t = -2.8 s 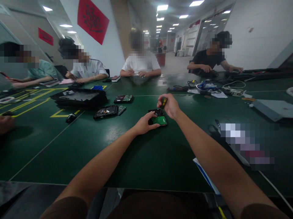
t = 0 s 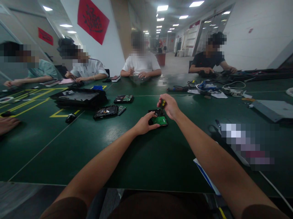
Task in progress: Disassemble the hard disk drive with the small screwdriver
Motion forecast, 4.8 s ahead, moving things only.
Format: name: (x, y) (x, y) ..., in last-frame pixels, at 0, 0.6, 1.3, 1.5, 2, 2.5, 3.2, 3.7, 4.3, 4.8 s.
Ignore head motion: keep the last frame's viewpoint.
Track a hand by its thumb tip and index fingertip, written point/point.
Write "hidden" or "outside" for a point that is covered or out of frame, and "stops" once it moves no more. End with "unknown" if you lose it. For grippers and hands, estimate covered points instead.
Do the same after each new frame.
black and yellow screwdriver: (163, 105) (162, 105) (162, 105) (163, 104) (161, 105) (162, 104) (180, 87) (179, 102) (176, 108) (178, 108)
right hand: (161, 94)/(161, 99) (162, 94)/(160, 99) (161, 94)/(160, 99) (163, 92)/(160, 99) (161, 94)/(160, 99) (163, 92)/(160, 100) (169, 78)/(174, 85) (171, 99)/(172, 102) (172, 110)/(173, 110) (173, 108)/(174, 110)

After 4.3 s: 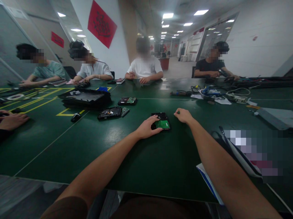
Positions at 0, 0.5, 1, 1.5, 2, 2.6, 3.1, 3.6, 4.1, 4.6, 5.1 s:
black and yellow screwdriver: (179, 113) (181, 112) (178, 113) (180, 113) (180, 115) (179, 116) (176, 118) (175, 119) (172, 119) (174, 121) (174, 123)
left hand: (162, 130)/(161, 120) (163, 131)/(161, 117) (163, 133)/(161, 119) (162, 132)/(160, 119) (164, 133)/(164, 121) (167, 132)/(165, 119) (167, 135)/(163, 119) (168, 136)/(169, 124) (168, 131)/(166, 118) (162, 123)/(161, 116) (167, 131)/(163, 118)
right hand: (175, 114)/(176, 114) (176, 112)/(177, 114) (176, 112)/(175, 112) (177, 112)/(177, 113) (178, 115)/(175, 114) (176, 116)/(176, 116) (174, 116)/(174, 116) (173, 115)/(174, 114) (171, 116)/(171, 117) (172, 121)/(173, 120) (172, 121)/(173, 122)

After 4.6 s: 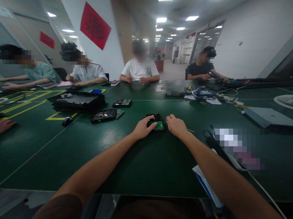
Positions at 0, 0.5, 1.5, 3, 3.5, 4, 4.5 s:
left hand: (157, 123)/(156, 117) (161, 131)/(158, 119) (162, 134)/(158, 119) (157, 134)/(155, 118) (159, 133)/(155, 118) stops

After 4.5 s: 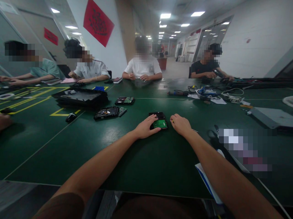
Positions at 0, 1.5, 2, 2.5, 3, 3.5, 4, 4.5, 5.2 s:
left hand: (161, 130)/(159, 119) (162, 134)/(159, 120) (163, 133)/(159, 120) (163, 132)/(159, 120) (164, 132)/(159, 121) (163, 133)/(159, 120) (167, 135)/(163, 123) (166, 136)/(164, 123) (164, 134)/(163, 123)

